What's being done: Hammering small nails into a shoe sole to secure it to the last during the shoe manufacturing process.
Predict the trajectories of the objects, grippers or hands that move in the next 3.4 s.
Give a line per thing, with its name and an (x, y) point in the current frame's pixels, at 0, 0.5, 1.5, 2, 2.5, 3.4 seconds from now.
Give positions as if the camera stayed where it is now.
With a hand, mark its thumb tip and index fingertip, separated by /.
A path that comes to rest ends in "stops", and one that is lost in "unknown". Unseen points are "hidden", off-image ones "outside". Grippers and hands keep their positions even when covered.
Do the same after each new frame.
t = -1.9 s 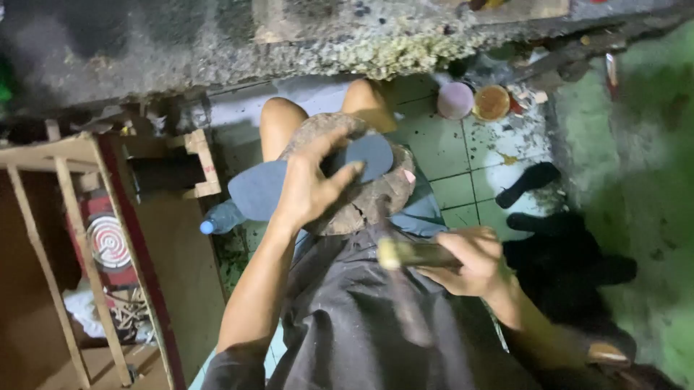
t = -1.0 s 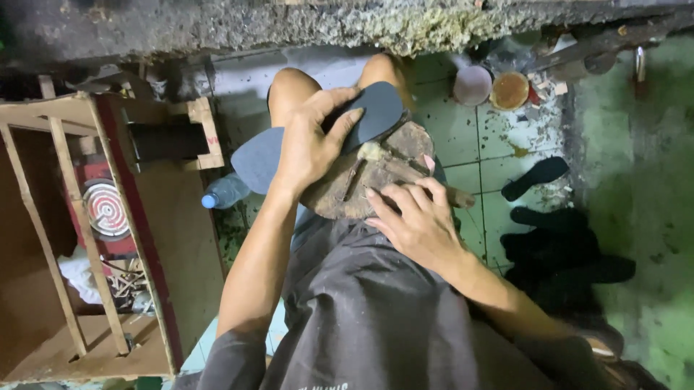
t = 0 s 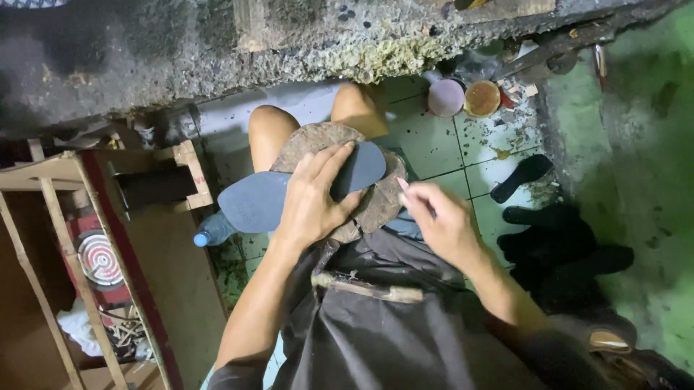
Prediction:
wooden-handled hammer: (356, 287) (356, 287) (356, 287) (382, 262) (433, 190) (396, 102)
small metal nail: (401, 182) (377, 164) (379, 166) (380, 167) stops
right hand: (403, 201)/(404, 197) (389, 166)/(382, 163) (368, 207)/(366, 184) (388, 280)/(391, 255) (427, 218)/(417, 193) (396, 115)/(404, 131)

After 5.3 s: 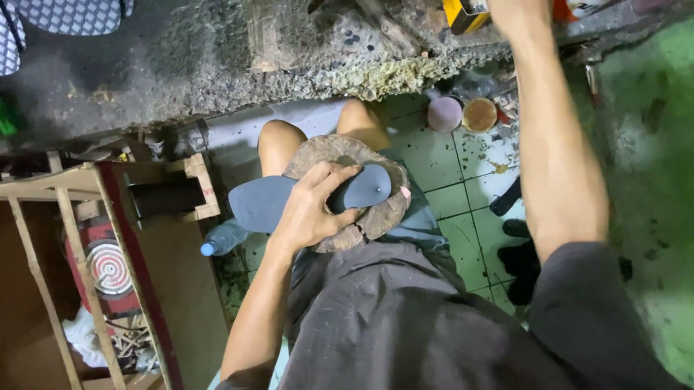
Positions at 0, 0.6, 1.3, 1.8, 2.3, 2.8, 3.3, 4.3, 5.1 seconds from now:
dark grey shoe sole: (308, 197) (314, 195) (311, 195) (309, 196) (315, 201) (314, 196) (316, 197) (318, 196) (324, 193)
wooden-handled hammer: (385, 24) (385, 24) (385, 24) (385, 69) (501, 175) (467, 223) outside (401, 39) (401, 39)
left hand: (351, 210)/(356, 169) (363, 209)/(361, 166) (365, 208)/(360, 164) (362, 207)/(357, 164) (363, 210)/(360, 166) (364, 207)/(360, 164) (373, 204)/(380, 166) (369, 200)/(367, 162) (372, 195)/(360, 144)
right hand: (484, 4)/(473, 6) (389, 164)/(385, 163) (386, 129)/(388, 131) (409, 90)/(408, 77) (479, 205)/(480, 230) (416, 224)/(440, 211) (387, 23)/(404, 20) outside (390, 177)/(380, 172)

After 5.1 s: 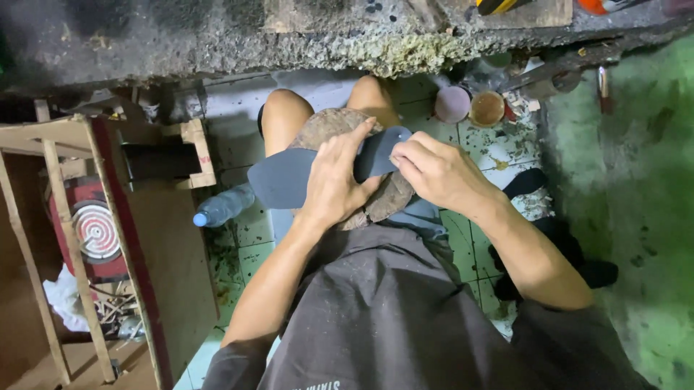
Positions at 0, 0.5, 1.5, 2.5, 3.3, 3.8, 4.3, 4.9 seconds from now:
wooden-handled hammer: (425, 11) (425, 11) hidden (458, 198) outside stops
left hand: (377, 175)/(371, 119) (382, 174)/(368, 114) (389, 171)/(365, 110) (387, 177)/(363, 115) (390, 174)/(366, 118) (389, 171)/(374, 122) (376, 160)/(374, 140) (378, 196)/(384, 197)
right hand: (399, 156)/(390, 151) (395, 161)/(391, 156) outside/(404, 1) (422, 203)/(431, 197) outside outside (381, 132)/(383, 135) (388, 192)/(379, 189)

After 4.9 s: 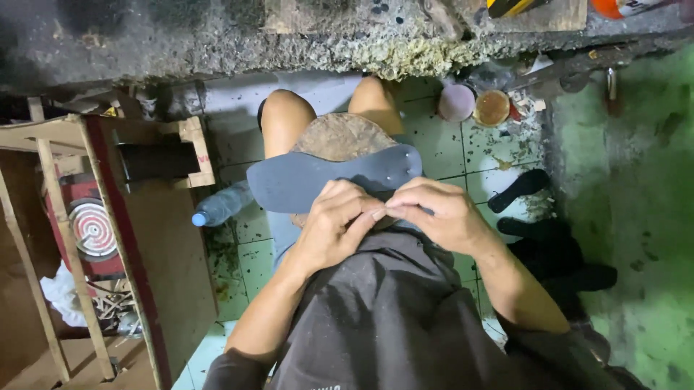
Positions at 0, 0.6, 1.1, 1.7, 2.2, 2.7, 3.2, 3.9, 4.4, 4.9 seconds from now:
dark grey shoe sole: (334, 179) (326, 179) (328, 178) (328, 174) (334, 176) (332, 177) (348, 178) (566, 222) (544, 222) (519, 229)
wooden-handled hammer: (442, 16) (442, 16) (442, 16) (507, 203) (509, 267) (416, 160) outside outside stops
left hand: (380, 212)/(386, 212) (376, 191)/(363, 137) (385, 191)/(365, 130) (378, 189)/(353, 120) (384, 189)/(355, 119) (385, 191)/(356, 120) (385, 190)/(362, 135) (557, 175)/(577, 198) (525, 168)/(553, 192) (520, 209)/(508, 165)
right hand: (390, 207)/(381, 205) (393, 158)/(386, 152) (382, 126)/(380, 120) (426, 159)/(434, 135) (433, 216)/(432, 206) (420, 182)/(433, 183) (441, 40)/(446, 39) (480, 275)/(524, 258) (471, 277)/(510, 263) (495, 262)/(499, 251)

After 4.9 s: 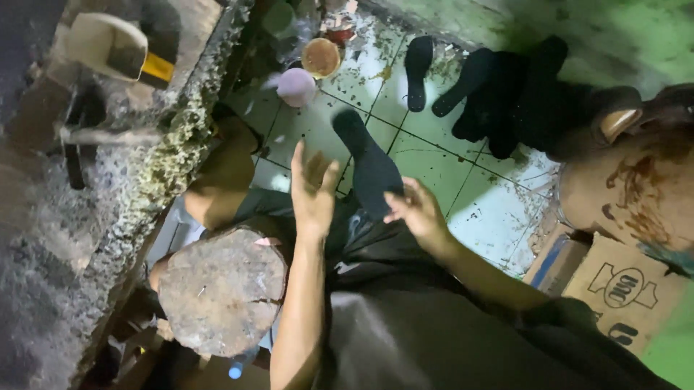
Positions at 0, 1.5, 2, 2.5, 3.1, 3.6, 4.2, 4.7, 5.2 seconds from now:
dark grey shoe sole: (371, 166) hidden (406, 81) stops
dark grey shoe sole: hidden hidden hidden (132, 356) (136, 364) (199, 320) (197, 322) (196, 325) (190, 335)
left hand: (338, 165)/(301, 143) (212, 295)/(209, 278) (210, 300)/(201, 289) (114, 360)/(124, 298) (137, 377)/(132, 340) (235, 288)/(172, 277) (234, 289)/(156, 285) (237, 289)/(159, 287) (228, 301)/(172, 289)
right hand: (393, 200)/(395, 182) (16, 51)/(7, 52) unknown

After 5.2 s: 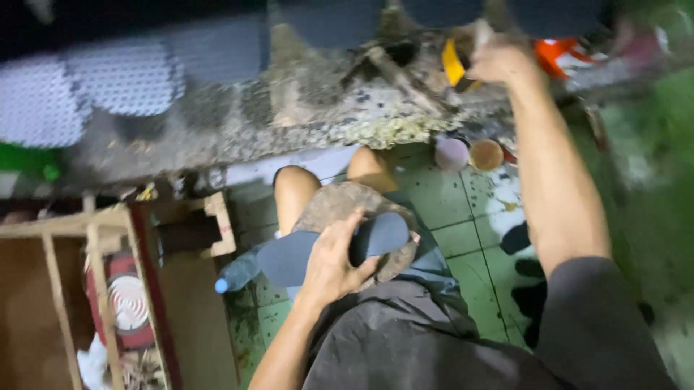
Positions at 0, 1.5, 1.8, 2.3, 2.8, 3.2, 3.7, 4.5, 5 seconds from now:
wooden-handled hammer: (401, 78) (401, 78) (401, 78) (401, 78) (401, 78) (401, 78) (427, 162) (475, 317) (412, 248)
dark grey shoe sole: (332, 249) (317, 247) (311, 251) (317, 246) (315, 248) (314, 247) (313, 249) (318, 242) (314, 248)
left hand: (376, 256)/(362, 212) (368, 252)/(355, 205) (359, 250)/(349, 205) (367, 248)/(357, 206) (364, 246)/(357, 206) stops
right hand: (475, 68)/(481, 44) (479, 34)/(485, 35) (442, 122)/(442, 117) (394, 225)/(389, 222) (389, 223)/(383, 222) (389, 228)/(381, 225) (383, 128)/(395, 123) (443, 276)/(449, 272) (419, 271)/(427, 269)

